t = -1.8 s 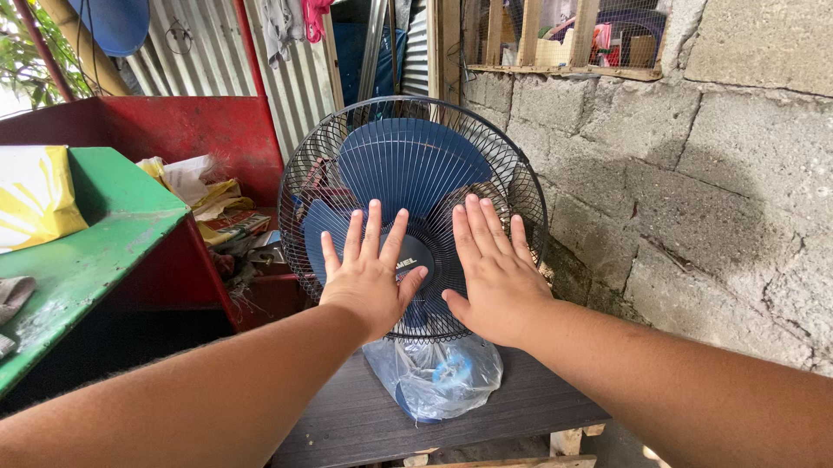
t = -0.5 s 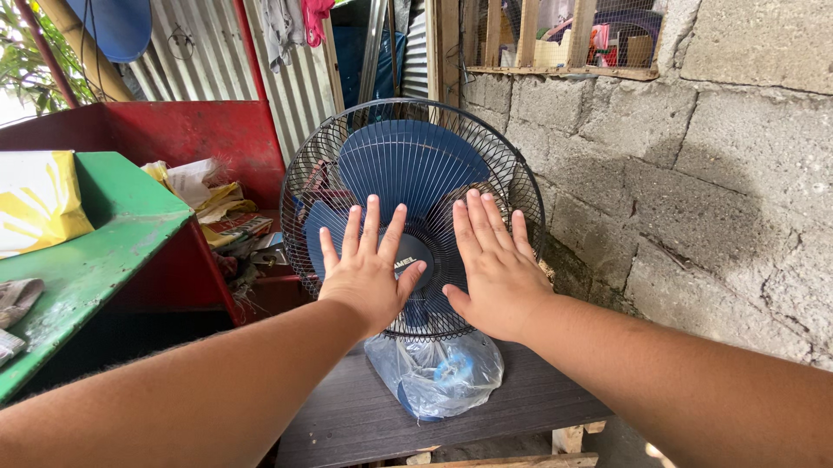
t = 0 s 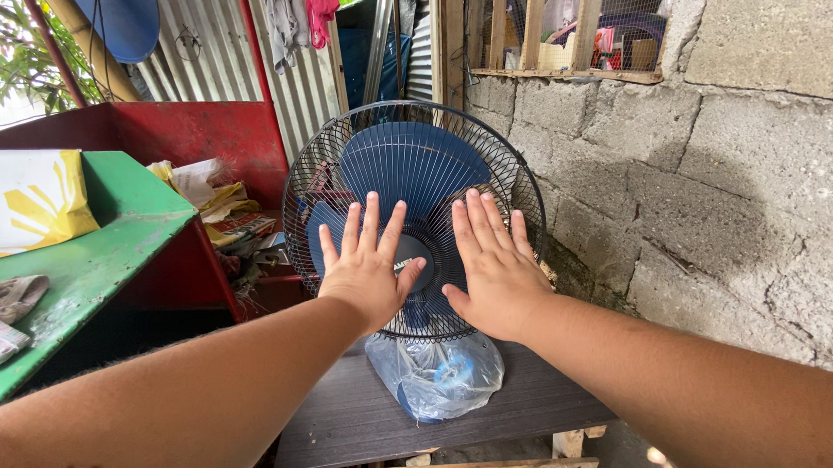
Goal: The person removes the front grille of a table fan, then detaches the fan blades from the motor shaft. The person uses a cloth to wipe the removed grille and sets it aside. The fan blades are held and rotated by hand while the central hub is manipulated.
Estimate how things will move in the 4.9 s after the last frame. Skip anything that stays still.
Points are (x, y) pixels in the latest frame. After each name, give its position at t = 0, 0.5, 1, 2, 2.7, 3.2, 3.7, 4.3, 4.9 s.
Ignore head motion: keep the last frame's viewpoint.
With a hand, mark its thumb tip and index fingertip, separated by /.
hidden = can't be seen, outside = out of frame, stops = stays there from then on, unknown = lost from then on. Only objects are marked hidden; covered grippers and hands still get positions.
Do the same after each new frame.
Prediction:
left hand: (421, 262)/(399, 203) (418, 262)/(397, 204) (420, 280)/(390, 224) (429, 256)/(418, 256) (445, 215)/(422, 159) (488, 189)/(464, 118) (505, 187)/(493, 106) (507, 178)/(492, 108) (506, 184)/(490, 117)
right hand: (446, 288)/(457, 198) (448, 289)/(459, 200) (421, 301)/(438, 218) (461, 258)/(471, 269) (490, 210)/(492, 184) (519, 173)/(532, 151) (523, 155)/(521, 155) (533, 138)/(529, 155) (512, 129)/(501, 147)

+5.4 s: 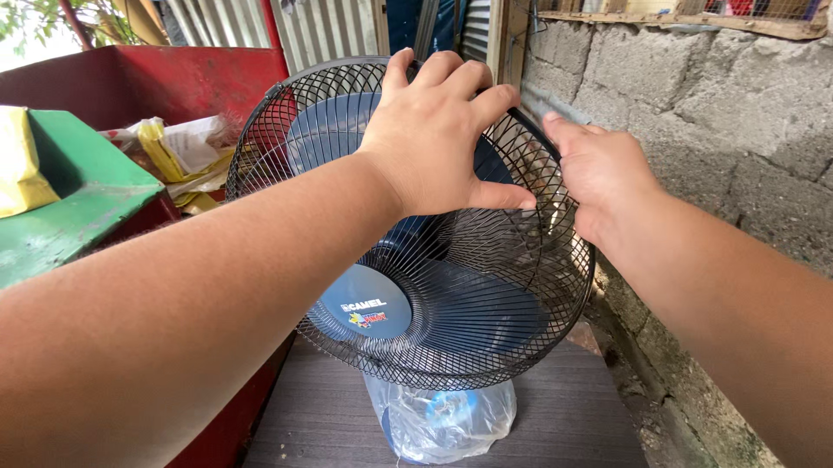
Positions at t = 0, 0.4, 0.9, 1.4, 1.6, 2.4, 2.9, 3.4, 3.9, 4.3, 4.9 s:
left hand: (525, 210)/(509, 87) (527, 200)/(509, 87) (534, 194)/(512, 91) (534, 195)/(504, 90) (537, 186)/(503, 90) (523, 135)/(505, 109) (520, 135)/(505, 107) (519, 137)/(500, 112) (524, 120)/(491, 78) (427, 74)/(394, 54) (426, 77)/(399, 48)
right hand: (553, 117)/(540, 128) (543, 108)/(527, 138) (546, 118)/(533, 132) (546, 130)/(531, 127) (555, 130)/(551, 128) (562, 132)/(569, 189) (581, 142)/(557, 167) (572, 148)/(556, 173) (566, 137)/(549, 167) (568, 142)/(548, 161) (601, 114)/(572, 167)

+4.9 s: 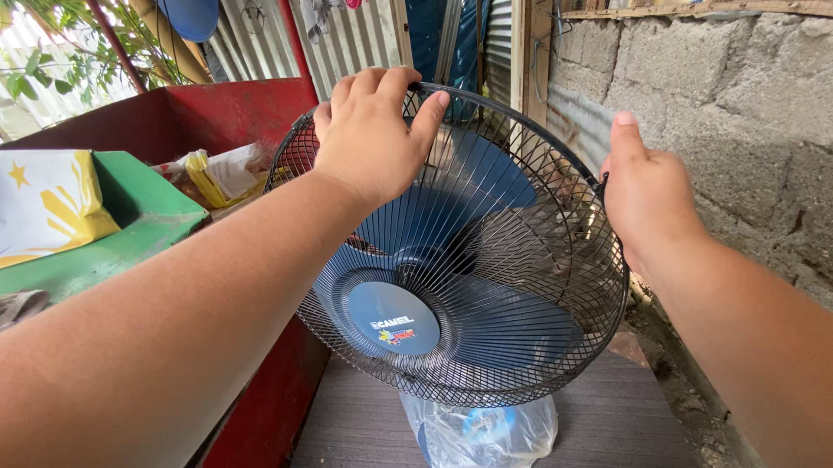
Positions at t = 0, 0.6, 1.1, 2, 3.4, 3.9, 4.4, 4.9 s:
left hand: (441, 100)/(414, 73) (444, 99)/(407, 63) (405, 131)/(370, 91) (315, 106)/(316, 118) (285, 147)/(300, 146) (299, 157)/(305, 161) stops
right hand: (627, 120)/(600, 176) (529, 116)/(560, 95) (504, 110)/(509, 108) (522, 105)/(517, 98) (388, 139)/(425, 71) (360, 96)/(368, 88) (326, 123)/(324, 122) (325, 97)/(332, 104)

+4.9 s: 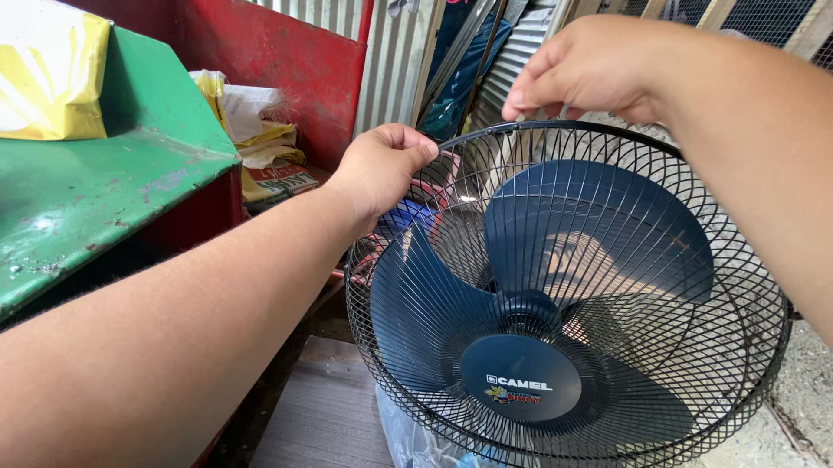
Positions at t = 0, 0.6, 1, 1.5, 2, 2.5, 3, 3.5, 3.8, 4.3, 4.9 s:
left hand: (433, 149)/(433, 155) (513, 128)/(513, 128) (515, 124)/(511, 124) (511, 123)/(510, 123) (401, 137)/(416, 151) (356, 218)/(363, 224) (343, 261)/(356, 264) (351, 270)/(369, 271) (349, 275)/(366, 277) (348, 272)/(365, 284) (346, 284)/(357, 284)
right hand: (511, 102)/(508, 112) (544, 124)/(545, 116) (553, 118)/(562, 120) (552, 120)/(556, 119) (536, 111)/(541, 113) (466, 132)/(475, 123) (454, 125)/(458, 120) (378, 201)/(391, 190) (358, 272)/(373, 229) (364, 315)/(358, 268) (384, 331)/(364, 239)

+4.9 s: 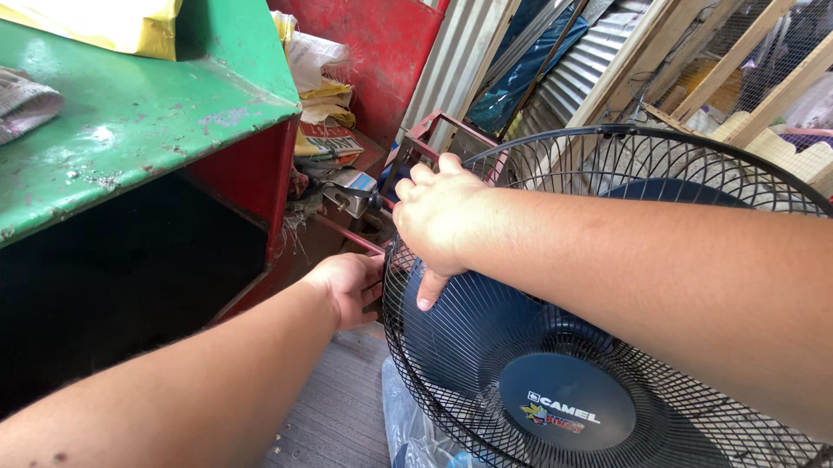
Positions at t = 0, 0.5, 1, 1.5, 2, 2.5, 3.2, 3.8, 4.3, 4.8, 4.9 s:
black wire front fan grille: (596, 335) (599, 338) (600, 336) (599, 335) (596, 336) (591, 331) (583, 329) (587, 321) (567, 318) (572, 324) (576, 321)
left hand: (384, 257)/(394, 260) (396, 232)/(409, 257) (389, 229)/(393, 255) (388, 228)/(396, 242) (387, 231)/(398, 248) (384, 228)/(393, 242) (368, 230)/(379, 236) (376, 223)/(392, 240) (379, 220)/(394, 236) (371, 219)/(391, 231) (373, 217)/(394, 229)
right hand: (430, 313)/(421, 218) (431, 316)/(418, 223) (429, 313)/(416, 223) (429, 313)/(421, 226) (429, 313)/(421, 223) (431, 284)/(443, 204) (661, 257)/(796, 184) (679, 246)/(780, 183) (688, 273)/(786, 222) outside outside

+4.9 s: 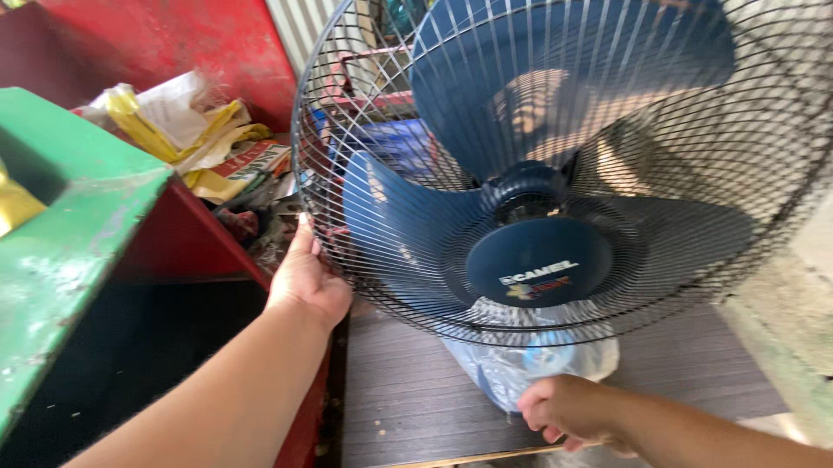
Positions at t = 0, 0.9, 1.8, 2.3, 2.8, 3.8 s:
black wire front fan grille: (549, 169) (540, 186) (528, 183) (532, 182) (535, 171) (522, 171)
right hand: (528, 416)/(522, 415) (509, 350)/(491, 348) (474, 327)/(464, 325) (474, 334)/(466, 324) (524, 342)/(509, 343) (799, 217)/(717, 240)

